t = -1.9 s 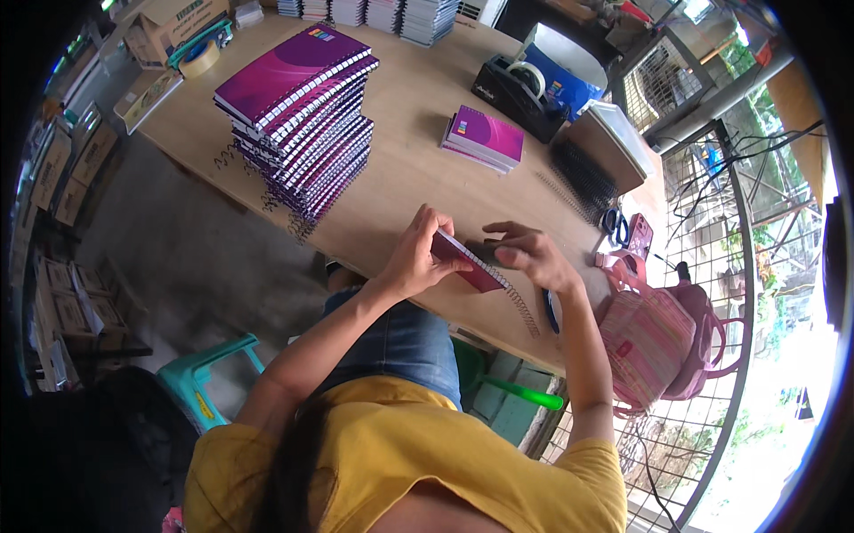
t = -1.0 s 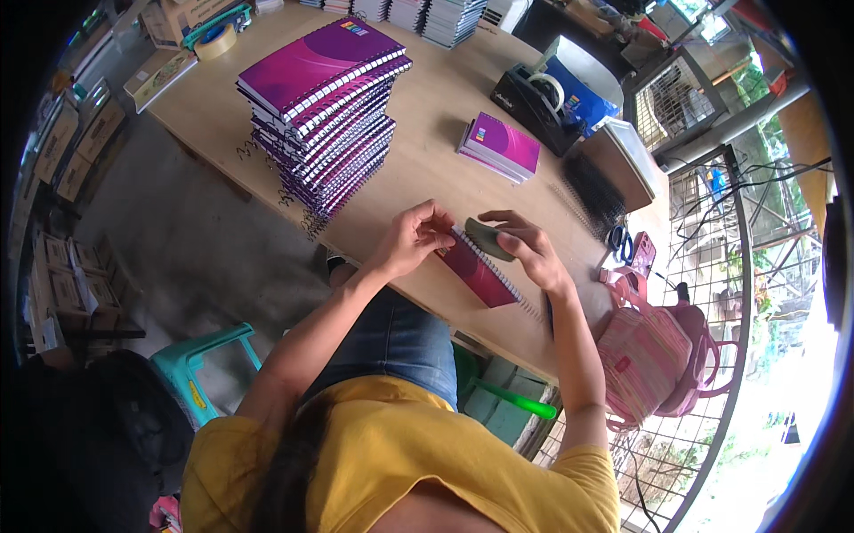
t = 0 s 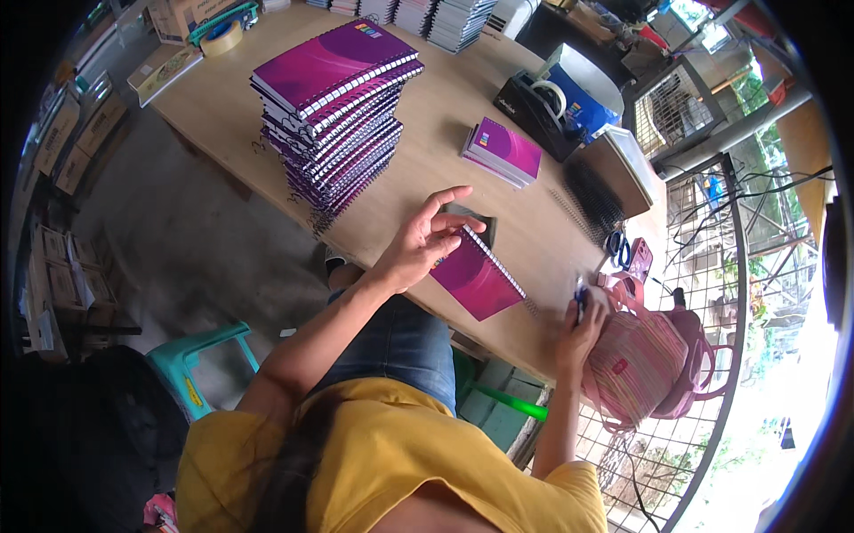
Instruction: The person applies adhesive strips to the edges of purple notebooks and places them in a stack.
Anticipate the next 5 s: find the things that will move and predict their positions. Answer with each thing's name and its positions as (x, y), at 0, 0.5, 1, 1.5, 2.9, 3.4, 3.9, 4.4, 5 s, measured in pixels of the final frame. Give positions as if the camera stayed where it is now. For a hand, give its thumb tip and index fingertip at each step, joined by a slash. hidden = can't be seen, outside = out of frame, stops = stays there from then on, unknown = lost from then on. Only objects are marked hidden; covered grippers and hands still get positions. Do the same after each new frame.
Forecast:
purple notebook: (476, 276) (475, 278) (472, 284) (478, 257) (334, 59) stops
purple notebook: (507, 147) (507, 147) (507, 147) (507, 147) (507, 147) (498, 121) (487, 250) (488, 255) (488, 260)
dark green rubber pad: (476, 223) (476, 223) (476, 223) hidden (500, 232) (556, 207) (564, 213) (530, 200) (530, 200)
blue-handled pliers: (580, 301) (520, 238) (516, 238) (572, 247) (590, 293) stops
black spiral coil: (495, 261) (501, 266) (500, 274) (495, 259) (306, 36) stops
left hand: (459, 241)/(463, 191) (465, 241)/(454, 177) (466, 243)/(453, 179) (468, 225)/(481, 204) (498, 122)/(475, 108) (474, 111)/(467, 87) (427, 228)/(461, 216) (453, 232)/(464, 222) (460, 242)/(465, 231)
right hand: (565, 305)/(586, 288) (529, 251)/(522, 212) (528, 246)/(514, 218) (566, 253)/(573, 223) (470, 250)/(488, 221) (577, 185)/(560, 190) (575, 189)/(577, 192) (552, 187)/(563, 166) (531, 271)/(531, 260)

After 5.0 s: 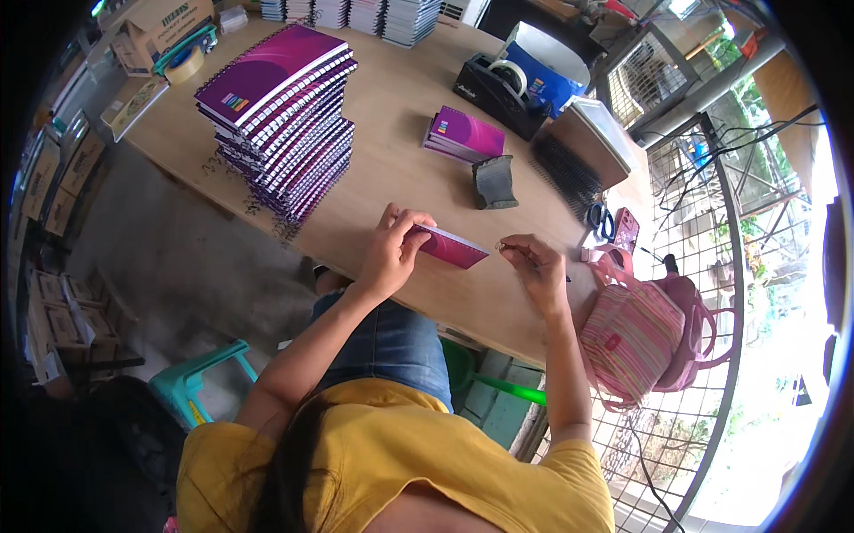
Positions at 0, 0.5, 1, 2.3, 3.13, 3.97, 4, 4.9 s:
dark green rubber pad: (494, 183) (494, 183) (494, 183) (502, 230) (476, 236) (436, 217) (438, 214) (434, 227)
blue-handled pliers: (566, 277) (566, 277) (566, 277) (566, 277) (566, 277) (566, 277) (566, 277) (528, 245)
black spiral coil: (510, 249) (510, 257) (501, 253) (495, 272) (497, 276) (472, 254) (473, 250) (464, 239)
left hand: (426, 234)/(429, 221) (429, 229)/(428, 221) (429, 230)/(427, 221) (449, 247)/(427, 219) (452, 259)/(432, 222) (423, 229)/(419, 211) (422, 228)/(418, 210) (424, 226)/(421, 183)
right hand: (505, 254)/(504, 242) (496, 258)/(497, 250) (485, 256)/(490, 241) (512, 244)/(506, 224) (478, 241)/(470, 237) (453, 216)/(448, 212) (460, 216)/(455, 207) (528, 253)/(546, 220)

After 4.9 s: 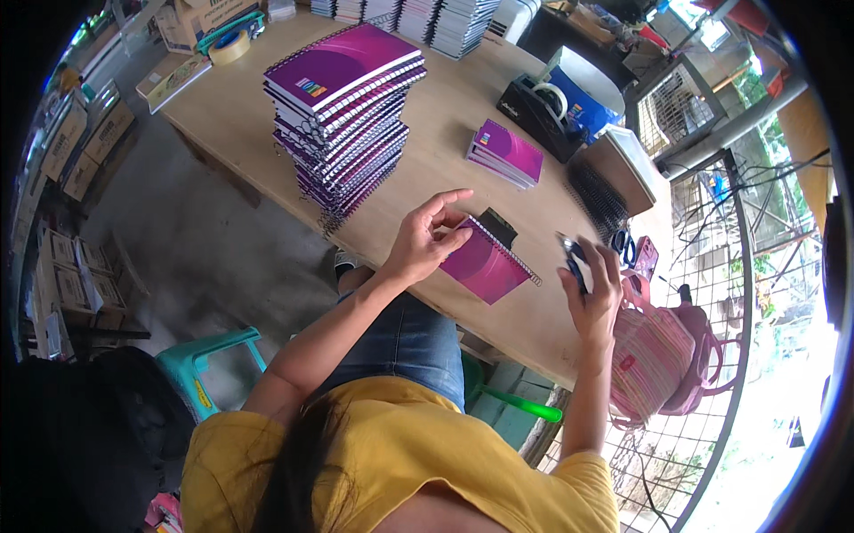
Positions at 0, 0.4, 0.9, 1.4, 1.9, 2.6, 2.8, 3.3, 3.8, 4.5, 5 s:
purple notebook: (484, 265) (486, 276) (503, 266) (348, 68) (353, 58) stops
purple notebook: (507, 149) (507, 149) (507, 149) (507, 149) (507, 149) (523, 141) (483, 262) (478, 273) stops
blue-handled pliers: (575, 261) (539, 235) (565, 249) (582, 270) (588, 275) stops
black spiral coil: (504, 251) (508, 263) (522, 245) (382, 74) stops
black spiral coil: hidden hidden hidden hidden hidden hidden (585, 211) (531, 282) (532, 287) (529, 284) (511, 285)
left hand: (468, 234)/(469, 192) (474, 242)/(473, 192) (480, 231)/(483, 185) (445, 23)/(437, 31) (537, 100)/(556, 83) (498, 124)/(495, 96) (445, 229)/(472, 203) (445, 251)/(471, 243) (452, 256)/(468, 244) (476, 264)/(468, 247) (476, 267)/(467, 250)
right hand: (562, 271)/(582, 241) (533, 243)/(517, 213) (559, 246)/(563, 218) (575, 279)/(587, 261) (519, 292)/(538, 255) (584, 207)/(589, 199) (590, 224)/(588, 206) (531, 288)/(530, 277) (528, 293)/(531, 283) (521, 293)/(523, 276) (515, 283)/(515, 260)

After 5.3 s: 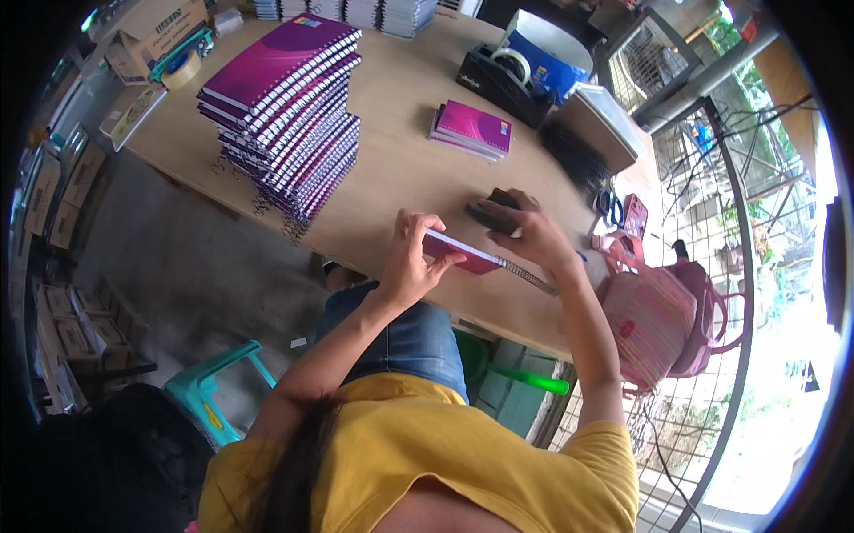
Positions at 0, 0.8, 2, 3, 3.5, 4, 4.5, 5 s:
purple notebook: (464, 255) (467, 255) (463, 255) (457, 261) (264, 13) (285, 56) stops
purple notebook: (474, 128) (474, 128) (474, 128) (474, 128) (474, 128) (474, 128) (475, 133) (480, 155)
dark green rubber pad: (494, 212) (493, 245) (459, 229) stops
blue-handled pliers: (580, 257) (580, 257) (580, 257) (483, 227) (612, 215) (549, 257) (578, 253) (578, 253)
black spiral coil: (527, 276) (509, 277) (485, 249) (480, 251) (181, 20) (258, 37) stops
left hand: (467, 255)/(442, 223) (468, 260)/(445, 223) (433, 236)/(427, 206) (439, 229)/(426, 181) (198, 20)/outside (234, 68)/(226, 26) (484, 95)/(459, 113) (454, 129)/(436, 134)
right hand: (491, 238)/(489, 200) (509, 257)/(500, 242) (499, 228)/(500, 198) (499, 243)/(487, 211) (606, 221)/(616, 194) (536, 263)/(550, 238) (504, 132)/(491, 147) (468, 237)/(470, 197)

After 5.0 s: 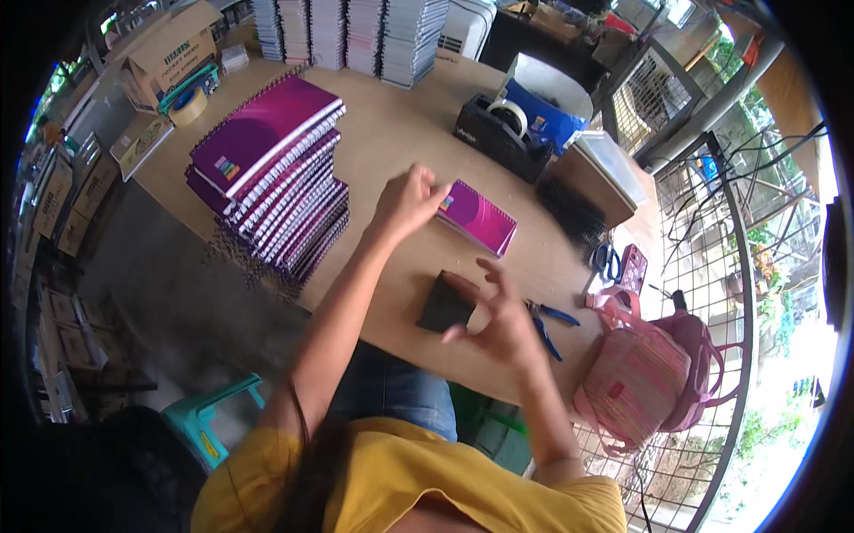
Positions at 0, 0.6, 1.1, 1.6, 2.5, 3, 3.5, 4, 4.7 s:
purple notebook: (475, 216) (478, 217) (461, 309) (459, 317) (457, 320) (453, 320) (453, 325) (458, 329) (453, 324)
dark green rubber pad: (447, 304) (447, 304) (447, 304) (447, 304) (447, 304) (447, 304) (494, 341) (508, 328) (478, 317)
black spiral coil: hidden hidden hidden (514, 326) (507, 328) (499, 339) (506, 360) (500, 352) (480, 336)
left hand: (451, 187)/(433, 192) (445, 196)/(453, 167) (436, 297)/(444, 283) (440, 300)/(444, 293) (436, 304)/(439, 295) (439, 307)/(439, 298) (460, 328)/(437, 296) (461, 330)/(441, 294) (430, 296)/(422, 274)
right hand: (460, 303)/(462, 263) (567, 229)/(574, 217) (589, 221)/(580, 199) (513, 327)/(510, 312) (502, 336)/(500, 318) (496, 329)/(498, 308) (519, 335)/(496, 323) (515, 314)/(486, 316) (499, 293)/(477, 297)

